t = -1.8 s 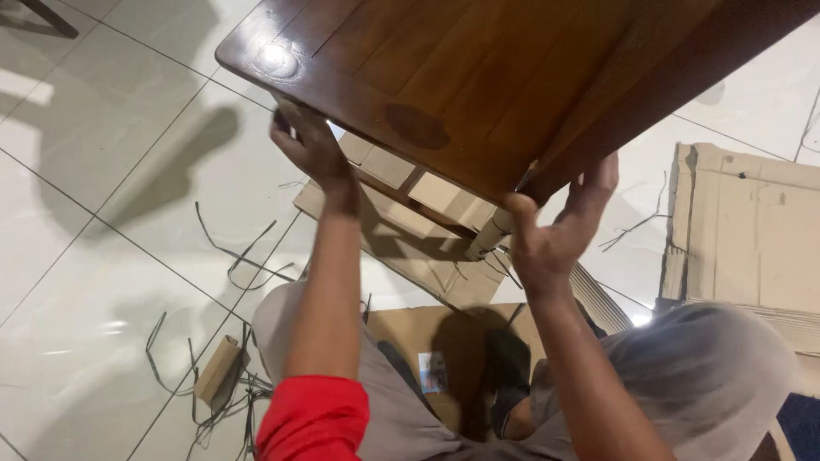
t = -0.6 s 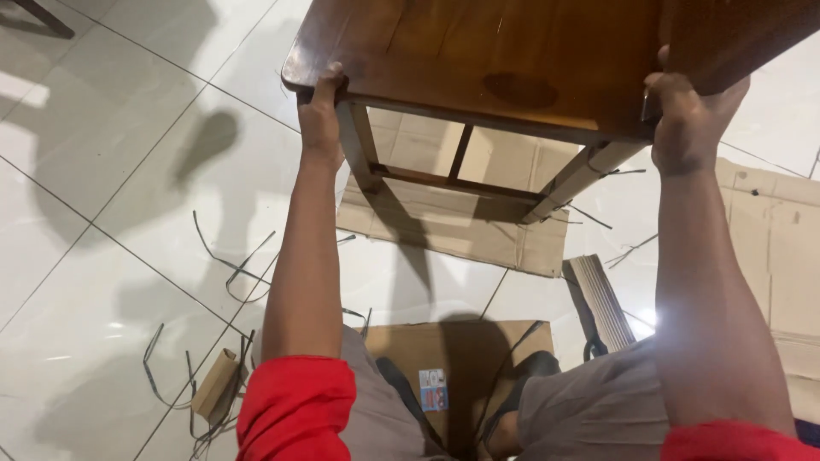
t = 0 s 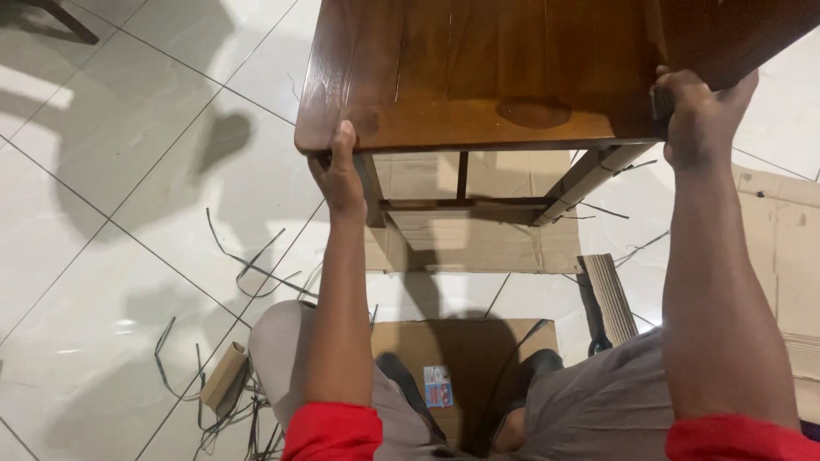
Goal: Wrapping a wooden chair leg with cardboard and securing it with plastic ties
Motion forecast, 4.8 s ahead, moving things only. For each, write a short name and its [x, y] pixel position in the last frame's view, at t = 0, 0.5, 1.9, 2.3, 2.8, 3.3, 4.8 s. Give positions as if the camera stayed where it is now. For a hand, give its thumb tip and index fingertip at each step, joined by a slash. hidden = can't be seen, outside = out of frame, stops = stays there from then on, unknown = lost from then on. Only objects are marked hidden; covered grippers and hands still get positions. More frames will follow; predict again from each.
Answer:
wooden chair: [493, 77] [490, 118] [482, 135] stops
corrugated cardboard strip: [610, 300] [610, 300] [605, 299] [601, 315] [478, 252] [470, 243] [470, 250]
left hand: [343, 128]/[341, 118] [344, 203]/[334, 209] [527, 301]/[524, 298] [532, 313]/[541, 284] [444, 258]/[452, 248] [440, 249]/[446, 233] [442, 246]/[437, 229]
right hand: [674, 85]/[712, 41] [685, 124]/[742, 78] [602, 317]/[616, 318] [536, 297]/[537, 293] [526, 255]/[522, 249] [521, 242]/[519, 230] [507, 247]/[500, 236]

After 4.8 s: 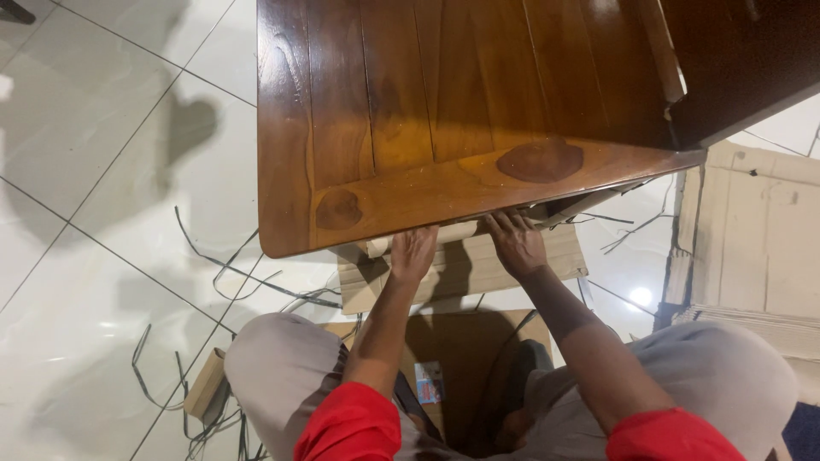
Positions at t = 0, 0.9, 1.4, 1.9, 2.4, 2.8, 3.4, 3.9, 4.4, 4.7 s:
black plastic tie: [515, 333] [515, 333] [515, 333] [467, 305] [402, 301] [364, 305] [309, 337] [303, 344] [307, 348] [292, 358]
black plastic tie: hidden hidden hidden hidden hidden hidden hidden [238, 394] [206, 392] [213, 375]
left hand: [426, 228]/[420, 211] [449, 250]/[430, 221] [461, 253]/[458, 236] [445, 294]/[444, 287] [393, 301]/[383, 291] [357, 318]/[353, 310] [292, 348]/[285, 357] [261, 386]/[272, 385] [222, 387]/[214, 384] [231, 363]/[231, 355]
right hand: [493, 227]/[485, 216] [488, 257]/[478, 223] [498, 279]/[494, 276] [471, 298]/[468, 289] [408, 298]/[408, 290] [369, 304]/[369, 301] [321, 340]/[321, 335] [316, 346]/[314, 342] [318, 349]/[318, 342] [308, 343]/[308, 337]

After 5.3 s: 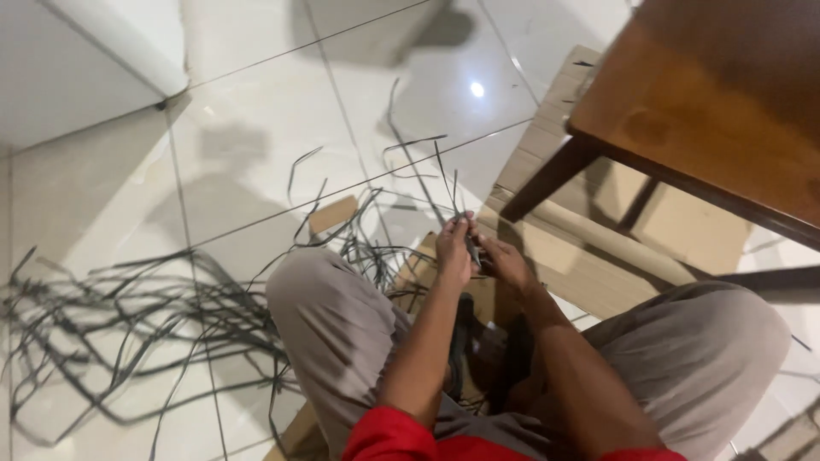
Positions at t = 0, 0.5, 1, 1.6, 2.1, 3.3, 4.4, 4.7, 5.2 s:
corrugated cardboard strip: [609, 241] [609, 241] [609, 241] [609, 241] [609, 241] [609, 241] [623, 216] [617, 219] [640, 214]
black plastic tie: [469, 237] [562, 270] [610, 291] [608, 285] [641, 295] [624, 274] [645, 283] [640, 284] [645, 289]
black plastic tie: [451, 211] [508, 242] [525, 259] [542, 256] [529, 255] [560, 242] stops
left hand: [462, 219]/[470, 213] [529, 253]/[531, 262] [536, 268]/[535, 271] [595, 281]/[591, 288] [564, 282]/[554, 273] [620, 260]/[622, 261] [642, 256]/[666, 240] [634, 247]/[639, 247] [670, 264]/[651, 253]
right hand: [486, 237]/[482, 241] [573, 273]/[569, 282] [625, 297]/[617, 309] [606, 294]/[606, 297] [642, 301]/[635, 307] [605, 353]/[603, 354] [626, 319]/[612, 327] [623, 316]/[609, 327] [631, 314]/[615, 324]

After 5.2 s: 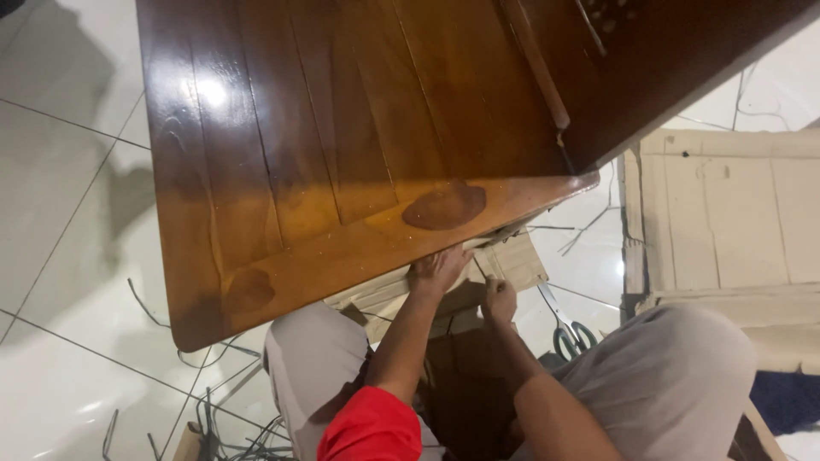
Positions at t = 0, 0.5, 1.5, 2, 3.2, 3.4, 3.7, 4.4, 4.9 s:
black plastic tie: [479, 266] [469, 265] [469, 265] [476, 280] [461, 261] [460, 259] [458, 255] [463, 253] [464, 251]
left hand: [474, 245]/[458, 239] [462, 249]/[455, 235] [460, 236]/[451, 235] [454, 243]/[446, 249] [463, 267]/[465, 268] [462, 263]/[464, 264] [461, 266]/[466, 267] [467, 266]/[460, 262] [459, 248]/[456, 254]
right hand: [493, 275]/[492, 288] [474, 252]/[476, 253] [465, 240]/[465, 250] [466, 227]/[464, 244] [471, 274]/[466, 280] [466, 278]/[461, 285] [475, 256]/[476, 260] [463, 249]/[464, 255] [466, 256]/[461, 254]

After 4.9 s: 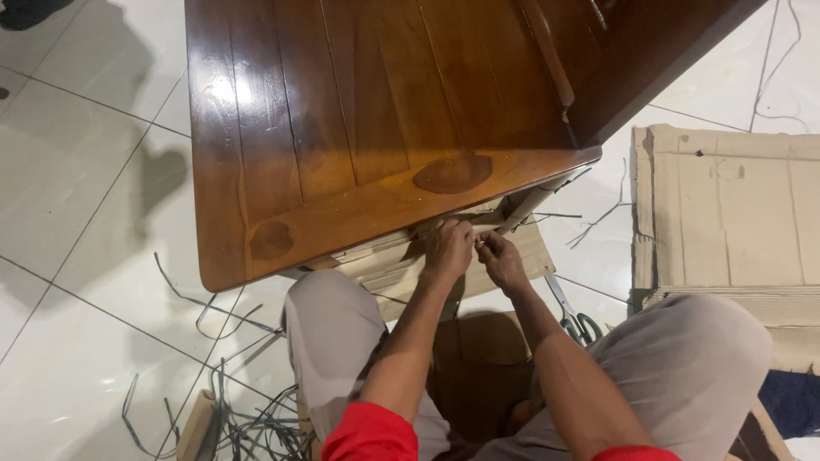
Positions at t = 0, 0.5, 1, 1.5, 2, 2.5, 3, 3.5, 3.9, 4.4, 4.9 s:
left hand: [470, 234]/[467, 240] [474, 230]/[476, 233] [469, 234]/[473, 227] [469, 237]/[476, 233] [468, 232]/[472, 232] [468, 239]/[472, 234] [466, 224]/[465, 229] [451, 224]/[447, 218] [465, 218]/[461, 217] stops
right hand: [476, 243]/[472, 242] [473, 240]/[473, 242] [479, 233]/[475, 242] [482, 233]/[483, 239] [476, 232]/[473, 242] [480, 231]/[477, 240] [482, 228]/[478, 237] [481, 243]/[476, 238] [481, 244]/[474, 238] [483, 238]/[482, 233] [469, 225]/[466, 226]

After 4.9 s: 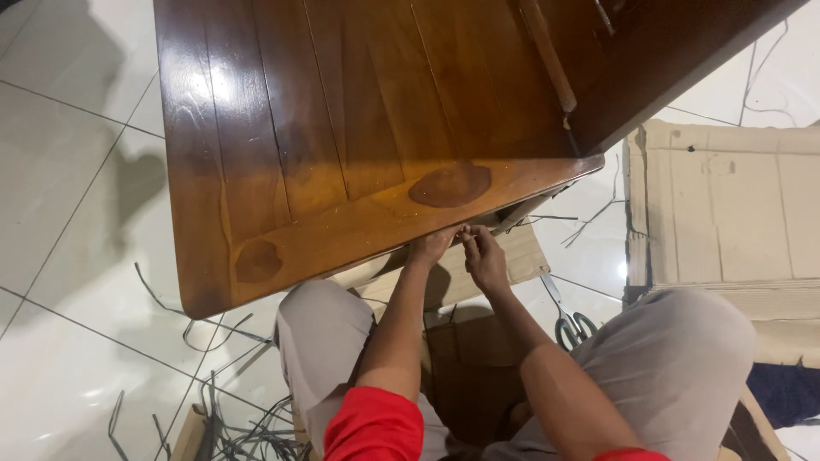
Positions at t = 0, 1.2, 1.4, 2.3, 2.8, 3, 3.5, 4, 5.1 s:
black plastic tie: [464, 232] [467, 235] [465, 234] [464, 233] [467, 234] [467, 233] [467, 234] [469, 238] [456, 247]
left hand: [466, 225]/[460, 224] [464, 237]/[459, 234] [468, 236]/[456, 238] [457, 235]/[456, 234] [464, 236]/[453, 221] [464, 236]/[457, 223] [466, 233]/[465, 234] [462, 230]/[454, 224] [434, 226]/[431, 220]
right hand: [465, 234]/[462, 235] [472, 235]/[479, 233] [473, 236]/[472, 233] [471, 236]/[469, 232] [472, 235]/[469, 235] [472, 233]/[469, 233] [469, 236]/[470, 235] [472, 248]/[472, 251] [463, 291]/[464, 292]

